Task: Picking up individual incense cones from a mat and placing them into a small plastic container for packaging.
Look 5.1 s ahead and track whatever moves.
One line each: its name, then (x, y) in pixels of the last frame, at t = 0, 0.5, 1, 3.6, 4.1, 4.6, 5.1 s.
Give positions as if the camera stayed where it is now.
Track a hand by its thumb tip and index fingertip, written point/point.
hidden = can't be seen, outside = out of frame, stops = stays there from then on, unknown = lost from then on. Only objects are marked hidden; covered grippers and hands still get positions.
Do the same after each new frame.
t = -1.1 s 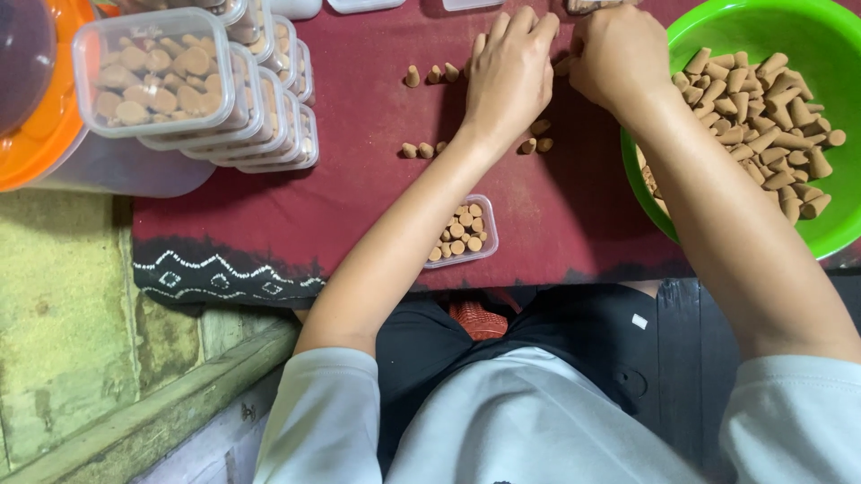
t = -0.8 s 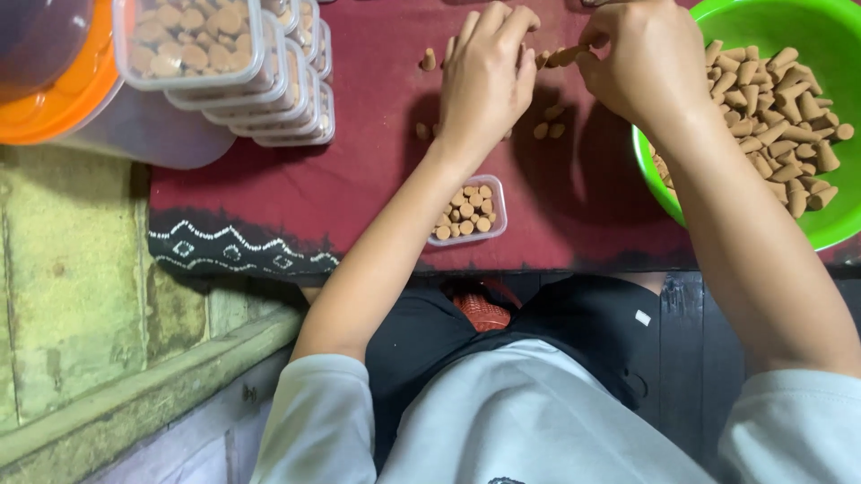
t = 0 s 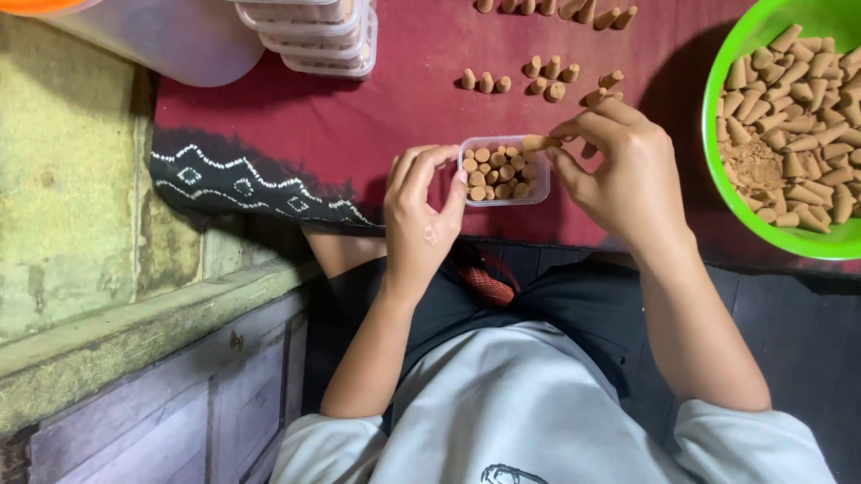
brown incense cone: (537, 142) (529, 162) (512, 170) (501, 54) stops
left hand: (458, 170)/(458, 154) (469, 179)/(470, 160) (502, 181)/(501, 163) outside outside (557, 5)/outside (457, 139)/(457, 124)
right hand: (553, 150)/(555, 140) (542, 169)/(538, 155) (522, 167)/(523, 160) unknown

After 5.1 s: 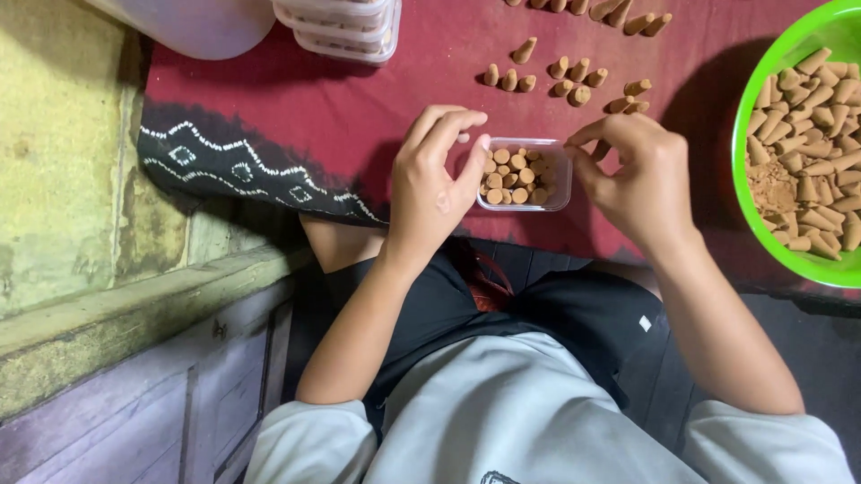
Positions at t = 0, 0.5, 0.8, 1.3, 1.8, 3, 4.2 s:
brown incense cone: (600, 149) (520, 166) (515, 167) (515, 171) (509, 169) (502, 168) hidden
left hand: (482, 138)/(485, 122) (470, 152)/(471, 138) (468, 151)/(468, 137) (468, 150)/(467, 137) (468, 151)/(467, 139) (483, 174)/(485, 125) (483, 161)/(477, 129)
right hand: (569, 150)/(570, 141) (524, 162)/(522, 159) (515, 164)/(514, 161) (517, 169)/(516, 168) (506, 167)/(506, 168) (504, 169)/(503, 168) (521, 190)/(522, 191)

